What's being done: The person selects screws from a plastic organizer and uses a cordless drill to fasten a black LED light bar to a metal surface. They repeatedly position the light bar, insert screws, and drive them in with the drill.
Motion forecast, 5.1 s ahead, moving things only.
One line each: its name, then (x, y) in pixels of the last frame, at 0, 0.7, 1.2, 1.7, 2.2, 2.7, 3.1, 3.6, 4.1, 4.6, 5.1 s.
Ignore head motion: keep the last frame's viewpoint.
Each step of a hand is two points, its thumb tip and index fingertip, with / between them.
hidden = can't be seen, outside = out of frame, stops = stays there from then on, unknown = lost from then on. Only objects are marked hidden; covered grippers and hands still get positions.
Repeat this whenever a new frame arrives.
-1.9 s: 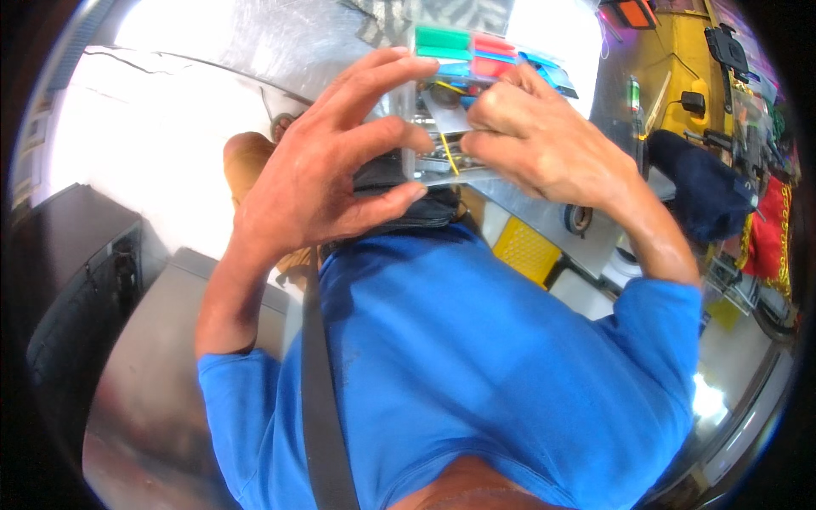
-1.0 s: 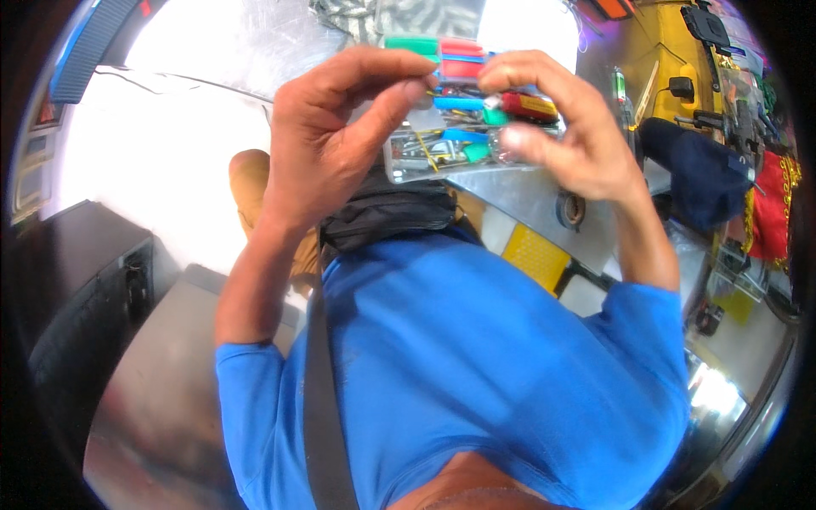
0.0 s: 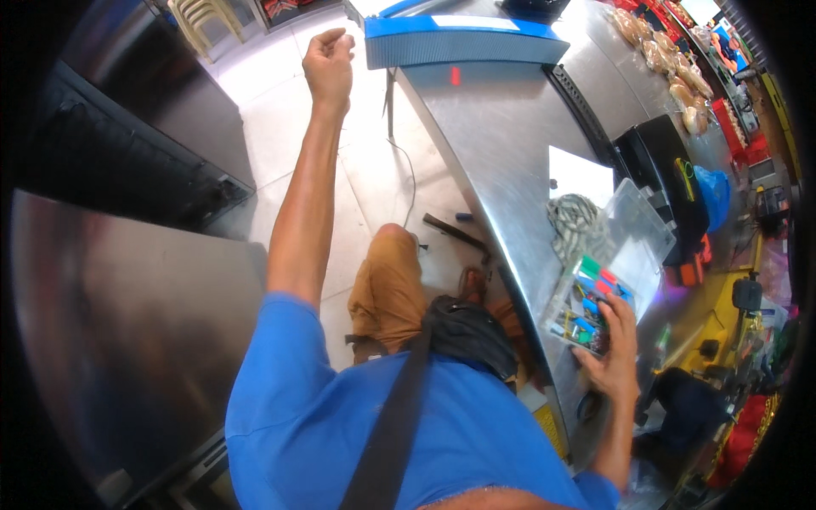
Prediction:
black LED light bar: (580, 110) (580, 110) (580, 110) (580, 110) (580, 110) (580, 110) (580, 110) (580, 110) (580, 110) (588, 122) (600, 94)
gray ribbed panel: (462, 50) (462, 50) (462, 50) (462, 50) (462, 50) (483, 51) (487, 52) (481, 65) (488, 58) (432, 141) (451, 132)
left hand: (344, 36)/(340, 30) (512, 205)/(521, 193) (510, 213)/(512, 208) (541, 192)/(545, 186) (401, 83)/(386, 70) (453, 34)/(441, 15) (464, 33)/(450, 14) (463, 33)/(447, 15) (441, 59)/(430, 51) (351, 164)/(352, 160) (381, 129)/(375, 121)
right hand: (575, 353)/(603, 306) (634, 339)/(652, 319) (662, 318)/(672, 305) (618, 267)/(626, 244) (568, 70)/(565, 65) (568, 52)/(563, 45) (568, 43)/(568, 47) (589, 54)/(585, 54) (638, 18)/(628, 17) (576, 117)/(585, 112) outside/(532, 2)

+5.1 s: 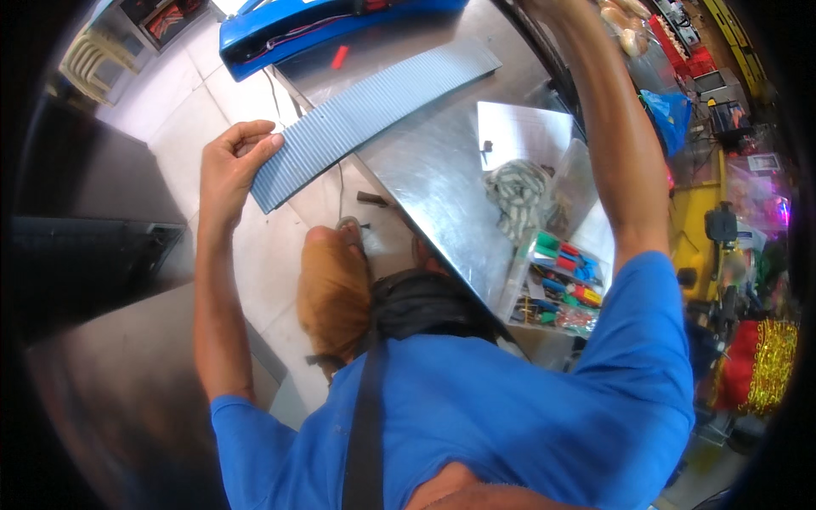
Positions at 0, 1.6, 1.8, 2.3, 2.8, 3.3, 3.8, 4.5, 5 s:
black LED light bar: (542, 45) (419, 107) (432, 104) (445, 105) (449, 105) (448, 108) (401, 106) (410, 79) (498, 99)
left hand: (278, 138)/(272, 127) (385, 168)/(323, 106) (392, 168)/(335, 111) (358, 139)/(355, 108) (359, 140)/(355, 109) (392, 174)/(341, 103) (370, 154)/(330, 104) (332, 136)/(299, 94) (299, 115)/(308, 58)
right hand: outside (440, 139)/(411, 74) (453, 138)/(420, 74) (460, 133)/(422, 73) (460, 134)/(424, 73) (455, 136)/(422, 75) (439, 126)/(418, 64) (641, 226)/(655, 173) (671, 282)/(671, 272)

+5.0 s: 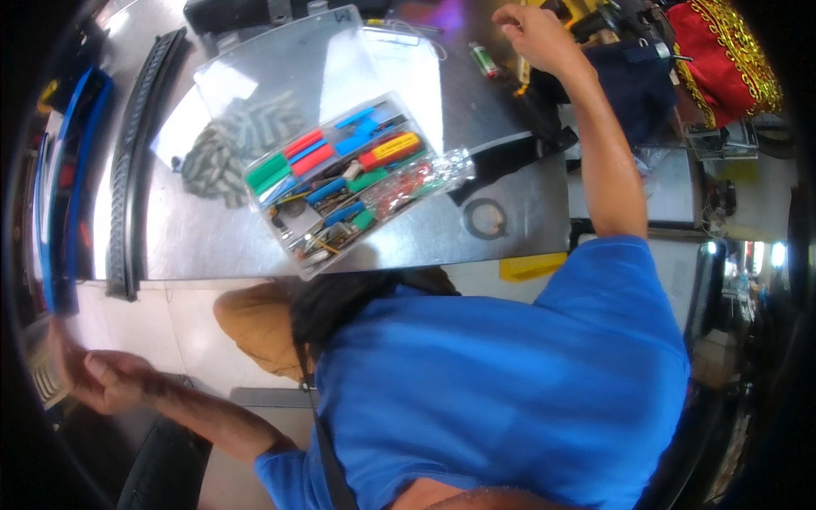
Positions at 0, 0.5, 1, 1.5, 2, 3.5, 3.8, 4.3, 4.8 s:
orange cordless drill: hidden outside outside outside outside (593, 115) (597, 115) (586, 106) (545, 78)
clear bag of red parts: (416, 182) (416, 182) (416, 182) (416, 182) (416, 182) (460, 179) (451, 165) (352, 218) hidden
left hand: (79, 348)/(56, 330) (161, 250)/(161, 233) (195, 229)/(195, 223) (202, 244)/(204, 234) (277, 238)/(284, 225) (434, 178)/(469, 150) (430, 162)/(466, 136) (327, 202)/(357, 185) (365, 202)/(375, 187)
right hand: (513, 25)/(505, 17) (508, 44)/(501, 39) (514, 38)/(511, 32) outside outside (579, 135)/(551, 52) (576, 131)/(548, 58) (570, 131)/(540, 55) (511, 112)/(508, 49)

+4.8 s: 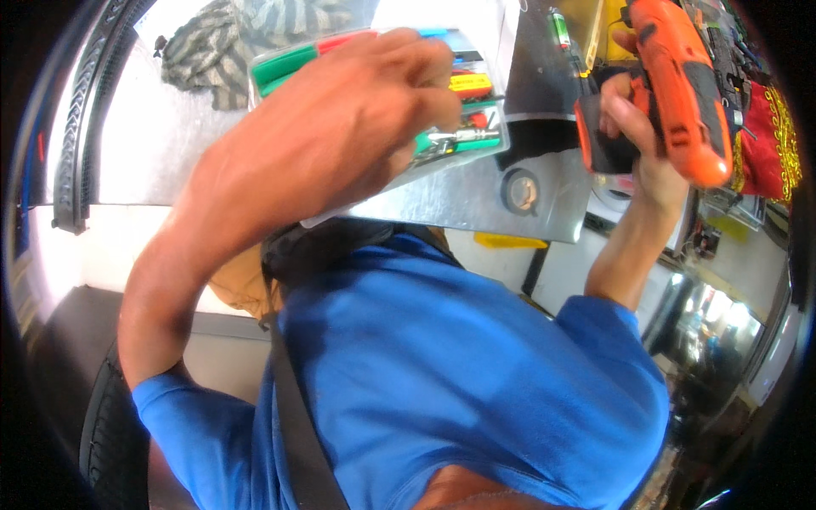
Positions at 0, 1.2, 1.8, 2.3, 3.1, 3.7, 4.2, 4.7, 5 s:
orange cordless drill: (663, 92) (603, 47) (613, 59) (622, 67) (633, 68) (634, 64) (646, 75) (649, 89) (653, 91)
left hand: (405, 137)/(426, 122) (468, 137)/(464, 125) (463, 133)/(465, 122) (447, 120)/(469, 101) (427, 139)/(447, 129) (409, 139)/(446, 121) (464, 127)/(463, 121) (463, 132)/(464, 127) (404, 133)/(414, 130)
right hand: (607, 101)/(618, 37) (606, 17)/(587, 1) (563, 51)/(588, 25) (574, 59)/(592, 41) (579, 54)/(595, 41) (584, 58)/(595, 44) (594, 58)/(600, 57) (587, 67)/(598, 57) (599, 67)/(606, 49)

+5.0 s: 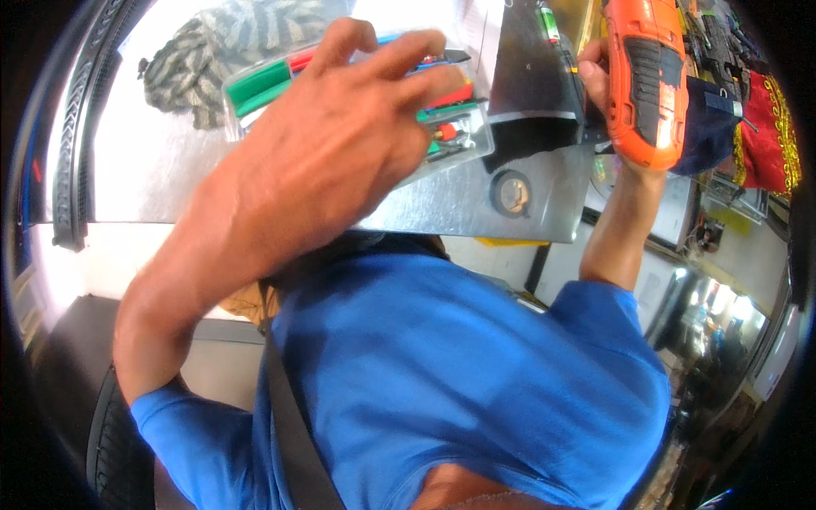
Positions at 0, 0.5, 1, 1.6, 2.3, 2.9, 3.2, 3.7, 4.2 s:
orange cordless drill: (644, 84) (657, 90) (663, 94) (630, 67) (610, 25) (608, 44) (620, 54) stops
red and yellow blade case: (453, 93) (453, 93) (453, 93) (453, 93) (455, 91) (451, 140) (433, 150) stops
left hand: (385, 140)/(396, 136) (404, 147)/(431, 141) (402, 161)/(410, 163) (401, 159)/(413, 108) (411, 102)/(418, 79) (405, 160)/(412, 140) (401, 76)/(422, 74) (379, 101)/(390, 96) (384, 116)/(427, 84)
right hand: (587, 62)/(595, 42) (616, 62)/(614, 29) (668, 72)/(616, 43) (566, 41)/(584, 16) (547, 12)/outside (549, 34)/outside (564, 43)/(576, 4) stops

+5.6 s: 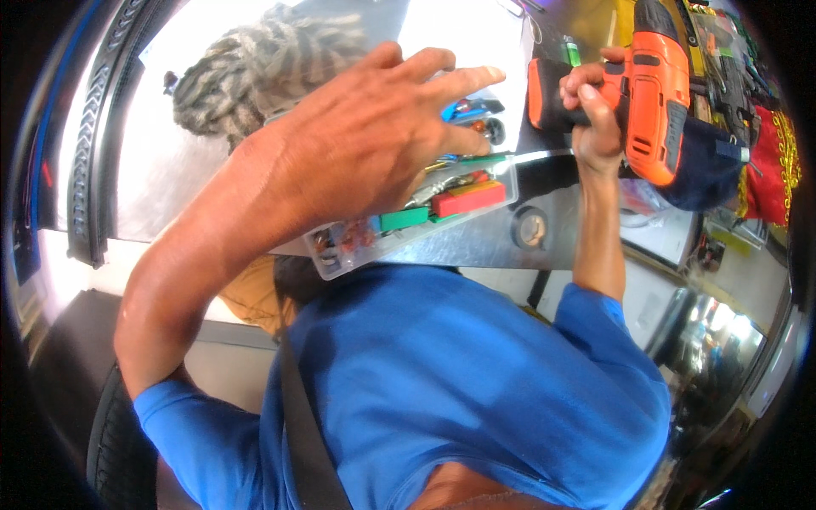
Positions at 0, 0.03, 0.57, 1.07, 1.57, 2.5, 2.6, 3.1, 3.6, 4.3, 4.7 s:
left hand: (412, 152)/(469, 139) (411, 152)/(467, 140) (409, 153)/(481, 141) (416, 142)/(465, 130) (423, 140)/(470, 122) (423, 146)/(423, 141) (418, 150)/(413, 145) (426, 150)/(411, 142) (411, 192)/(432, 148) (385, 151)/(411, 123) (450, 95)/(470, 84)
right hand: (585, 86)/(600, 48) (584, 86)/(601, 47) (585, 87)/(600, 48) (582, 88)/(598, 47) (578, 88)/(595, 48) (580, 88)/(597, 50) (582, 88)/(596, 49) (587, 85)/(603, 48) (592, 88)/(605, 52) (600, 92)/(614, 57) (599, 91)/(609, 55)

